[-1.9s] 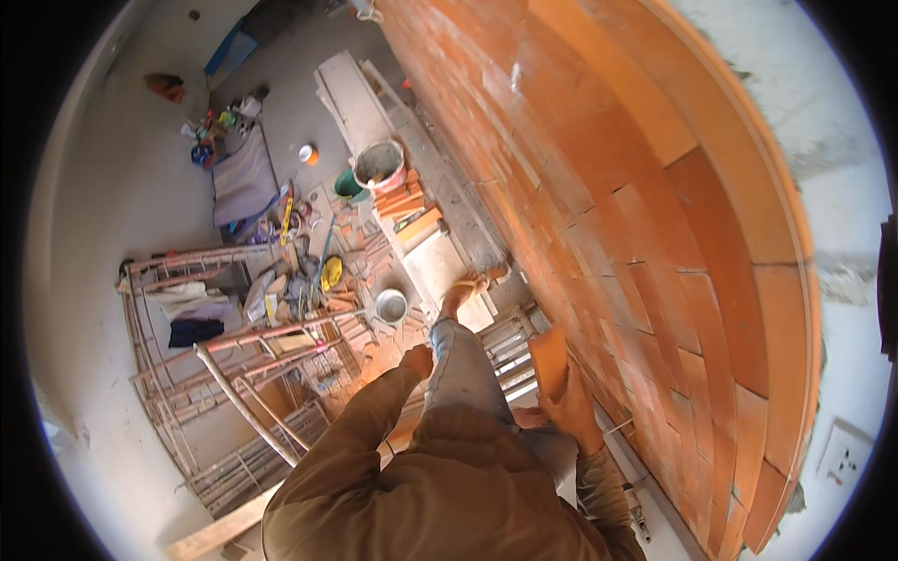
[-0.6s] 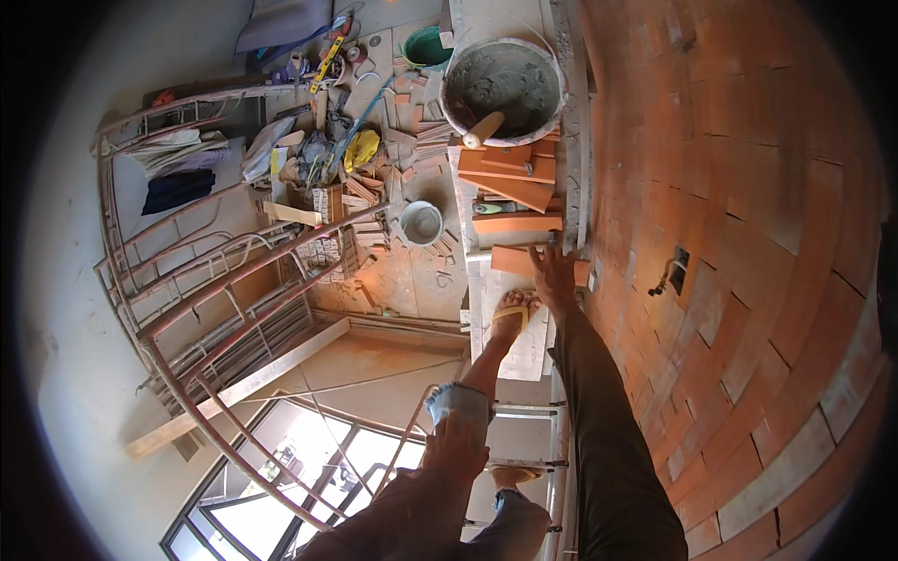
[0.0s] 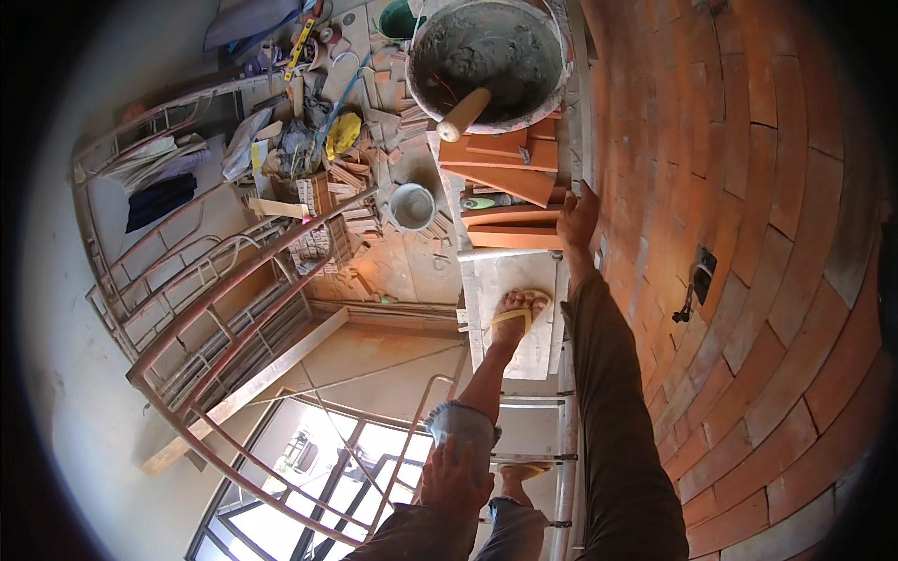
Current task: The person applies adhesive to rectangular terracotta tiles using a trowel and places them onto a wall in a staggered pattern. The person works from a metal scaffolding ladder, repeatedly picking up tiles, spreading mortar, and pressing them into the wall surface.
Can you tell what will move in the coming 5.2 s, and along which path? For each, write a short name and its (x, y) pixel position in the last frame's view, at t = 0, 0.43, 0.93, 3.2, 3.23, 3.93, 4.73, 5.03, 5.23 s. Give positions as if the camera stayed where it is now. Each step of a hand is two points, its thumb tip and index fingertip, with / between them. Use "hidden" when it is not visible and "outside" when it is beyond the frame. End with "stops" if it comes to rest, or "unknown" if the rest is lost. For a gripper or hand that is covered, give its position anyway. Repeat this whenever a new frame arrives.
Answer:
terracotta tile with ribbed back: (512, 217) (512, 217) (524, 220) outside outside hidden outside outside outside
left hand: (540, 305)/(543, 299) (541, 304)/(543, 297) (496, 446)/(489, 429) outside outside unknown
right hand: (565, 192)/(576, 183) (555, 204)/(558, 199) (574, 243)/(571, 233) outside outside outside outside outside outside

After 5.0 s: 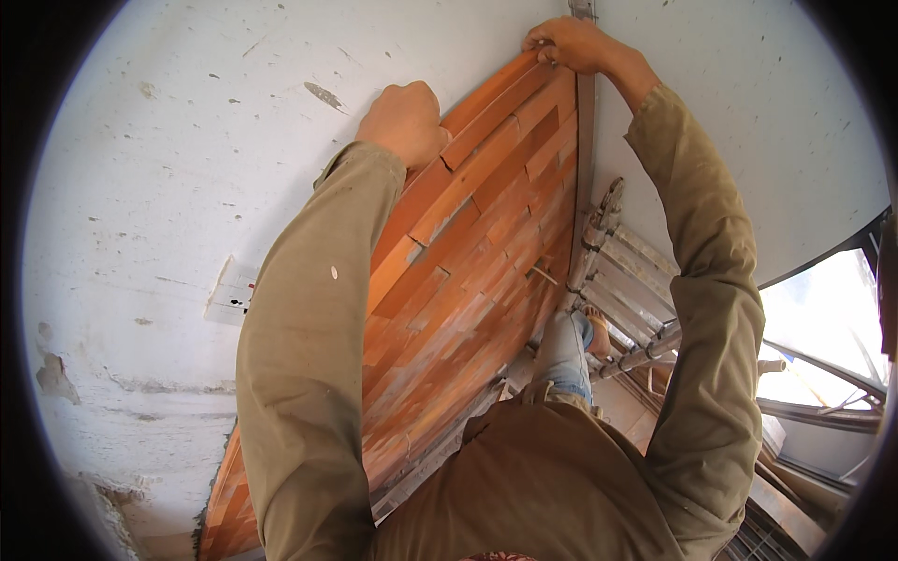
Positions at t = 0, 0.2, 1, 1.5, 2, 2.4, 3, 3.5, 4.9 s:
right hand: (543, 54)/(532, 44) (540, 53)/(532, 47) (540, 54)/(529, 43) (551, 70)/(549, 61) (543, 66)/(542, 61) stops

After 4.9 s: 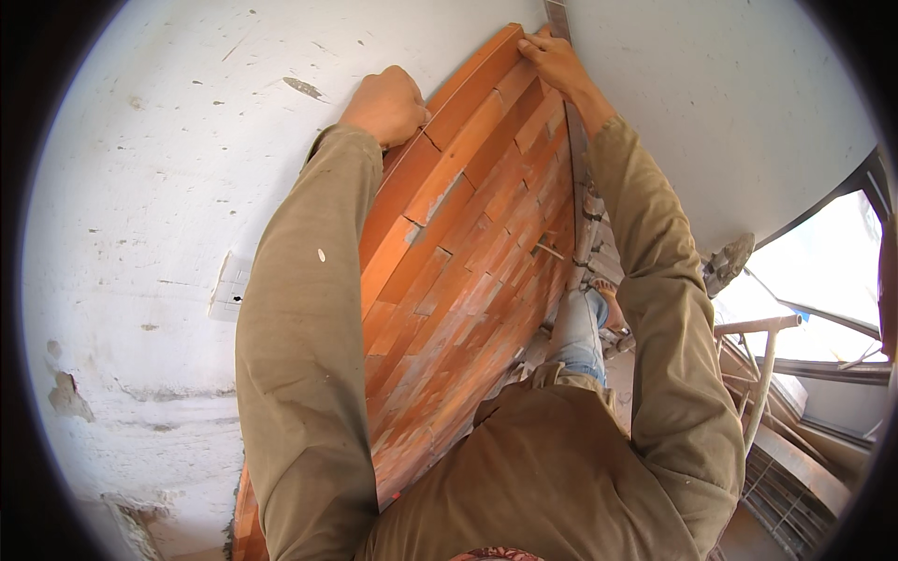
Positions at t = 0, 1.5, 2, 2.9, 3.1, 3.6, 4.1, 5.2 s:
terracotta tile with ribbed back: (471, 81) (480, 65) (491, 48) outside (433, 16) (450, 75) (460, 96) (473, 82)
left hand: (423, 115)/(413, 114) (439, 112)/(421, 119) (475, 71)/(445, 85) (440, 14)/(413, 20) (389, 25)/(351, 20) (419, 92)/(402, 83) (422, 116)/(413, 121) (418, 120)/(409, 123)
right hand: (519, 41)/(516, 34) (517, 38)/(515, 29) (518, 34)/(510, 29) (461, 1)/outside (471, 16)/(461, 8) (487, 43)/(477, 37) (489, 55)/(484, 58) (517, 41)/(515, 35)

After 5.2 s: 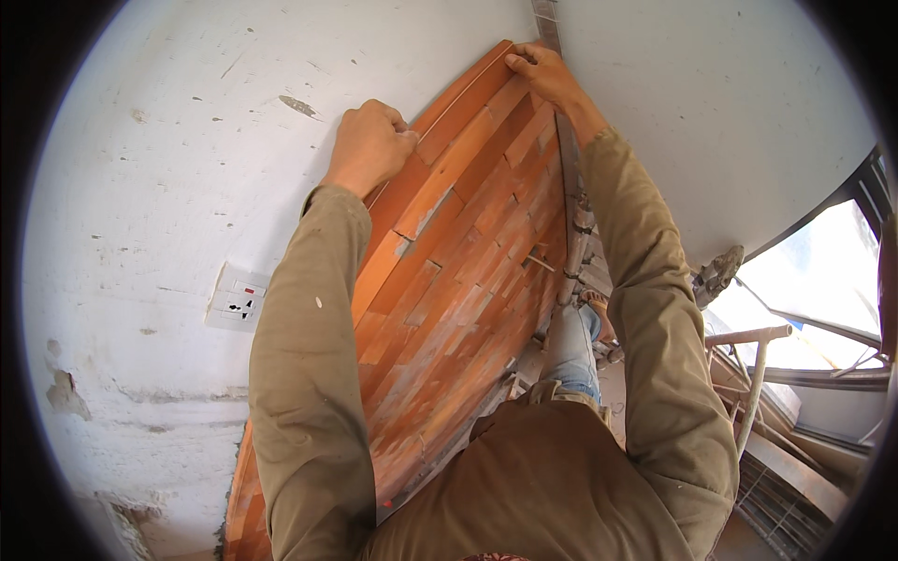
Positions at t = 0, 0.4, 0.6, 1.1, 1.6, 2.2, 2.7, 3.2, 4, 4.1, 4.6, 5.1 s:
terracotta tile with ribbed back: (463, 98) (459, 99) (456, 99) (457, 98) (458, 98) (459, 99) (451, 99) (446, 97) (445, 90) (445, 91) (454, 94) (459, 99)
left hand: (408, 136)/(400, 139) (403, 132)/(395, 137) (396, 131)/(394, 136) (401, 136)/(396, 140) (404, 138)/(400, 146) (406, 136)/(393, 146) (401, 137)/(386, 146) (387, 138)/(374, 147) (378, 129)/(367, 140) (379, 130)/(368, 140) (389, 134)/(376, 144) (400, 143)/(386, 153)
right hand: (508, 56)/(507, 50) (505, 56)/(504, 52) (504, 55)/(505, 51) (503, 55)/(504, 51) (503, 54)/(503, 51) (503, 54)/(501, 49) (496, 55)/(502, 48) (540, 197)/(541, 187) (520, 369)/(524, 365) (521, 369)/(525, 364) (527, 361)/(531, 357) (533, 144)/(532, 131)

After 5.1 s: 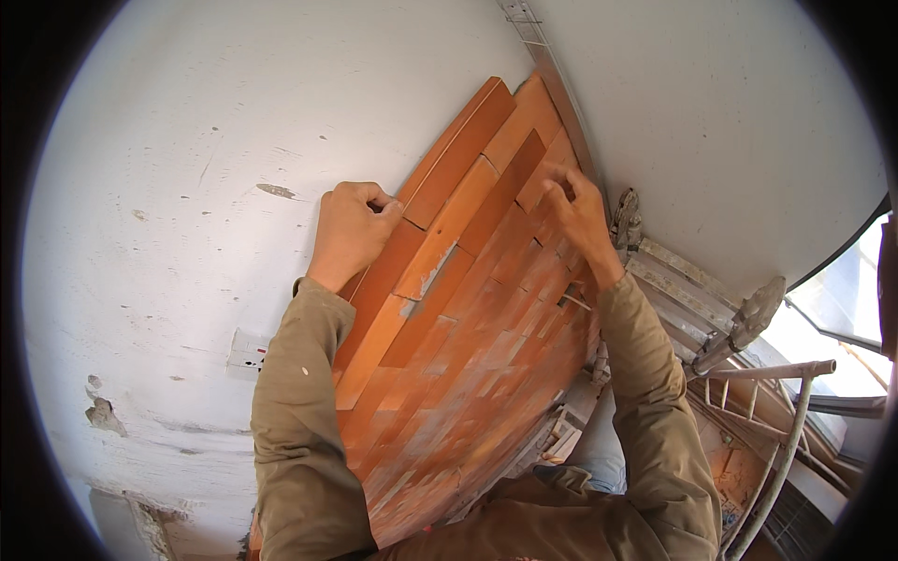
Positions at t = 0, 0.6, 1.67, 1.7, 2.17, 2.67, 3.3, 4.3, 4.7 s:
terracotta tile with ribbed back: (455, 150) (463, 148) (471, 143) (472, 141) (480, 132) (351, 92) (417, 466) (508, 522) (550, 529)
left hand: (396, 204)/(386, 214) (405, 206)/(399, 216) (415, 194)/(404, 207) (415, 194)/(405, 208) (431, 167)/(412, 189) (347, 136)/(318, 142) (394, 489)/(377, 482) (519, 516)/(523, 506) (551, 525)/(554, 515)
right hand: (547, 186)/(547, 170) (513, 89)/(508, 92) (512, 84)/(508, 90) (512, 84)/(508, 90) (522, 86)/(511, 86) (545, 103)/(547, 86) (447, 448)/(445, 443) (504, 511)/(505, 504) (482, 526)/(482, 519)

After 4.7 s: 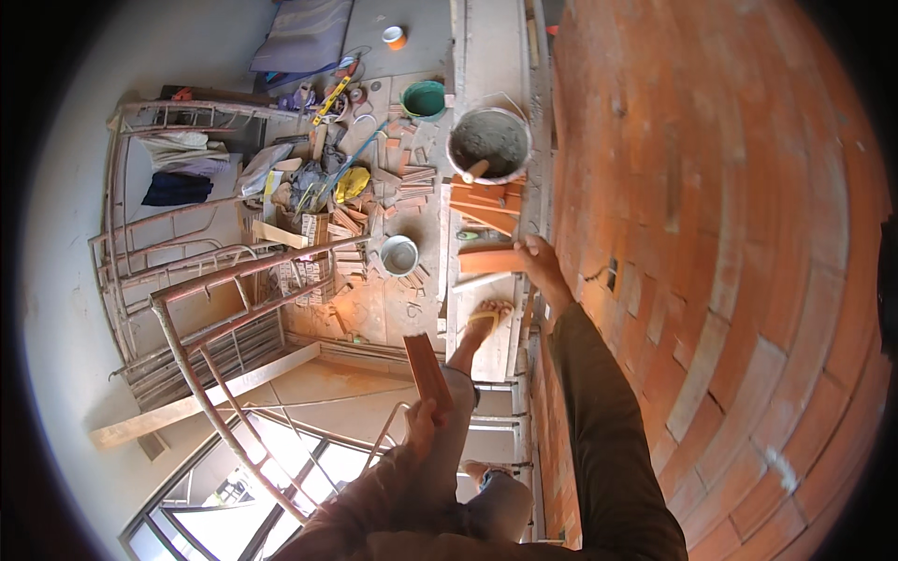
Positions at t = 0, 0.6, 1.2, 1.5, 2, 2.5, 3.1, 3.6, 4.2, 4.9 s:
terracotta tile with ribbed back: (428, 376) (441, 372) (444, 370) (442, 377) (444, 403) (444, 390) (441, 386) (433, 388) (442, 388) (436, 380)
round mortar bucket with wire handle: (490, 146) (490, 146) (495, 162) (518, 250) (513, 323) (501, 287) (494, 298) stops
trowel with wooden handle: (476, 170) (476, 170) (476, 201) (505, 291) (500, 358) (479, 304) (475, 316) (468, 315) (517, 326) (504, 311)
left hand: (432, 401)/(442, 408) (438, 402)/(444, 417) (443, 399)/(443, 409) (437, 399)/(441, 409) (439, 417)/(449, 426) (436, 415)/(444, 422) (435, 412)/(442, 421) (429, 412)/(438, 422) (435, 416)/(444, 426) (433, 409)/(439, 418)
right hand: (514, 245)/(525, 237) (502, 121)/(523, 106) (492, 183)/(507, 203) (514, 260)/(527, 280) (501, 334)/(508, 342) (493, 281)/(500, 290) (497, 281)/(502, 280) (462, 311)/(473, 319) (504, 333)/(512, 332) (500, 317)/(502, 315)

